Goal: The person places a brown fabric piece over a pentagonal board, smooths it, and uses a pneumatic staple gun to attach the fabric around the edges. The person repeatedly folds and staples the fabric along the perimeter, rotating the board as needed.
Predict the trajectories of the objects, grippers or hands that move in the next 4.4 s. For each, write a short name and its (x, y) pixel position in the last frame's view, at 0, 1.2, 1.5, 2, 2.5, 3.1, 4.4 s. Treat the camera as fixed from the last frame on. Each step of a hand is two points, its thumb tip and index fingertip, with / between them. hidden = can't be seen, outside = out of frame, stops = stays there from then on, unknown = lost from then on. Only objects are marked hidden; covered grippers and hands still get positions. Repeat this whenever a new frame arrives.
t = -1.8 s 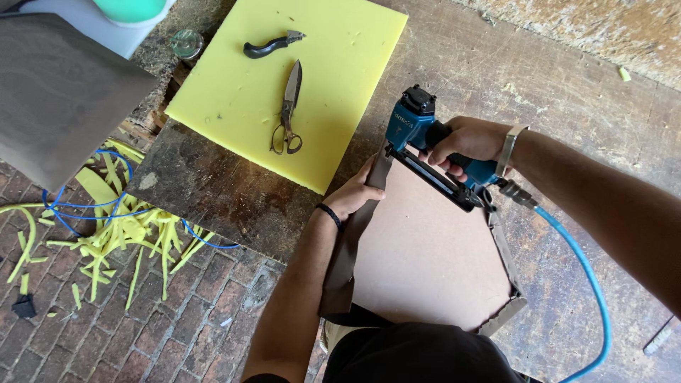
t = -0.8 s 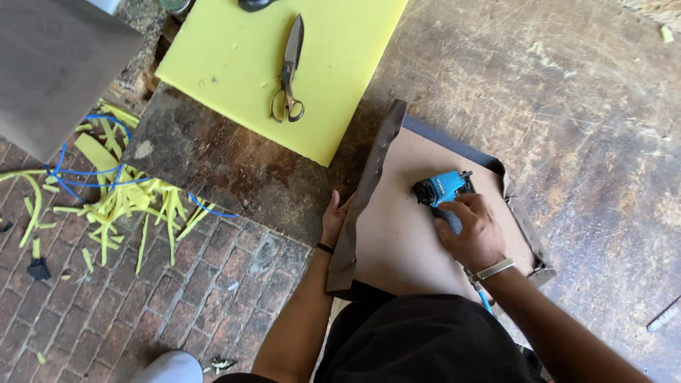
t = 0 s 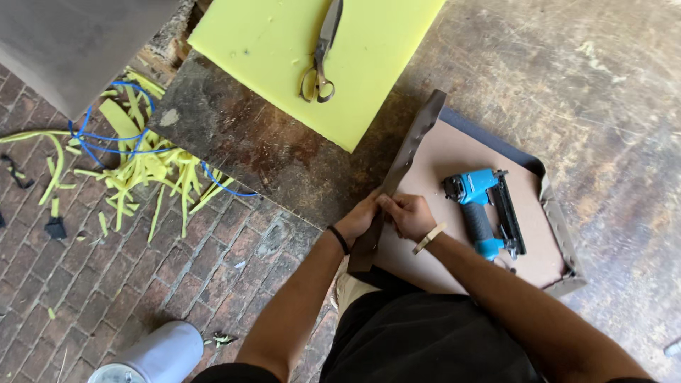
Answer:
blue pneumatic staple gun: (482, 207) (425, 166) (417, 175) (411, 186) (492, 205) (658, 317) outside
pentagonal board with brown fabric: (458, 207) (473, 194) (478, 186) (493, 184) (507, 195) (483, 214) outside
left hand: (383, 194)/(391, 189) (420, 191)/(408, 157) (415, 197)/(411, 165) (388, 159)/(403, 165) (419, 174)/(415, 176) (462, 125)/(438, 127) (609, 235)/(618, 179)
right hand: (385, 195)/(389, 212) (428, 182)/(442, 188) (424, 191)/(436, 196) (412, 207)/(424, 210) (472, 224)/(488, 214) (616, 314)/(665, 321) (617, 219)/(629, 199)

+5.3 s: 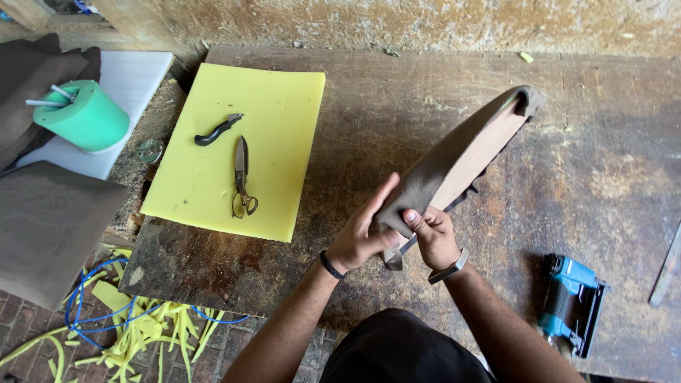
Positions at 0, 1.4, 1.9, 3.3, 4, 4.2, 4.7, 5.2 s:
blue pneumatic staple gun: (569, 301) (440, 246) (431, 247) (610, 158) (599, 150) (634, 143) (617, 144) (633, 125)
pentagonal board with brown fabric: (458, 168) (455, 168) (454, 165) (473, 177) (463, 176) (470, 176) (461, 184) (453, 186)
left hand: (397, 226)/(393, 181) (392, 216)/(386, 166) (391, 217)/(386, 164) (518, 110)/(513, 108) (522, 109)/(524, 92) (521, 105)/(522, 104) (527, 121)/(527, 97) (502, 137)/(518, 100)
right hand: (410, 214)/(401, 214) (426, 265)/(434, 244) (420, 266)/(426, 248) (534, 210)/(535, 188) (526, 201)/(528, 183) (558, 190)/(571, 167) (534, 190)/(541, 165) (552, 174)/(551, 159)

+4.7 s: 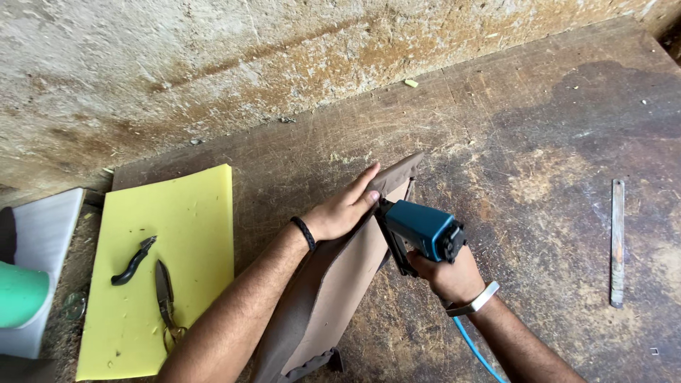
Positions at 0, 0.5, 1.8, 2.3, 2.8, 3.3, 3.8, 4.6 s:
blue pneumatic staple gun: (420, 232) (418, 210) (394, 255) (401, 245) (378, 253) (343, 321) (362, 282) (322, 336)
pentagonal board with brown fabric: (335, 277) (332, 274) (331, 274) (335, 259) (336, 262) (337, 250) (333, 255) (333, 254)
left hand: (373, 193)/(374, 162) (364, 209)/(369, 165) (307, 231)/(338, 194) (336, 243)/(334, 188) (326, 259)/(335, 191) (275, 280)/(291, 241) (296, 295)/(291, 237) (252, 310)/(274, 256)
right hand: (410, 257)/(412, 225) (417, 238)/(416, 218) (396, 285)/(386, 253) (399, 274)/(392, 235) (384, 285)/(383, 262) (351, 352)/(363, 347) (366, 316)/(366, 291) (325, 373)/(334, 350)

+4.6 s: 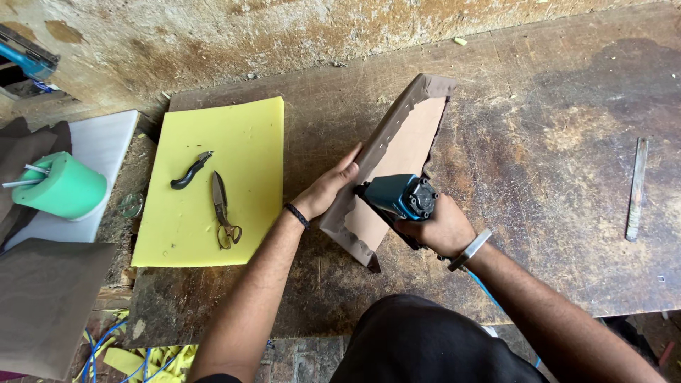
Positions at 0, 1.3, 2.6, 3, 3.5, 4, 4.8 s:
blue pneumatic staple gun: (398, 201) (368, 215) (208, 194) (206, 204) (206, 235) (89, 266) (27, 262)
pentagonal board with brown fabric: (392, 165) (308, 191) stops
left hand: (350, 166)/(355, 145) (342, 239)/(323, 225) (72, 185)/(68, 182) (109, 220)/(97, 211) (109, 312)/(85, 283) (67, 288)/(60, 270) outside
right hand: (400, 227)/(404, 216) (355, 233)/(344, 211) (197, 199)/(208, 191) (194, 207)/(205, 201) (205, 250)/(211, 222) (87, 288)/(95, 254) (24, 278)/(26, 256)

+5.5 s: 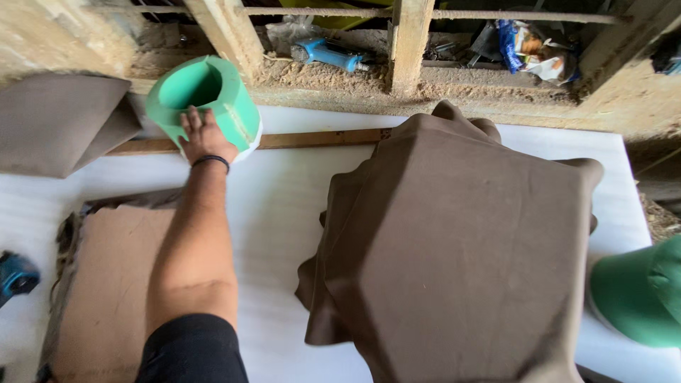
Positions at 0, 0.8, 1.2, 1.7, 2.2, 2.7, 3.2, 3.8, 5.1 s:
large green foam container: (205, 106) (459, 233) outside outside stops
left hand: (230, 144)/(209, 111) (421, 337)/(431, 340) outside outside outside outside outside unknown
right hand: (523, 329)/(543, 296) outside outside outside outside outside outside outside outside

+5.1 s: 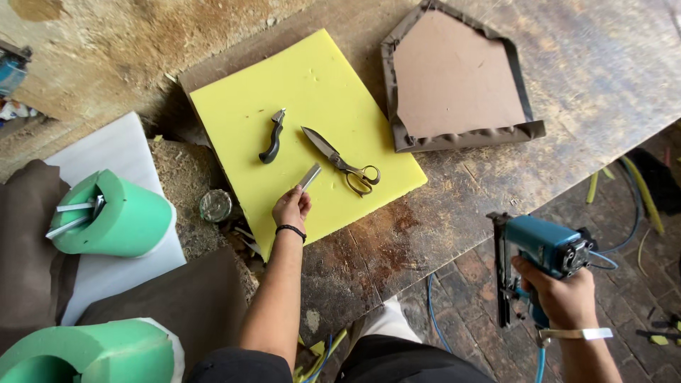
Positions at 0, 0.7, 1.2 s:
blue pneumatic staple gun: (537, 255) (564, 192) (570, 195)
right hand: (518, 263)/(525, 260) (552, 203)/(554, 201) (556, 204)/(560, 207)

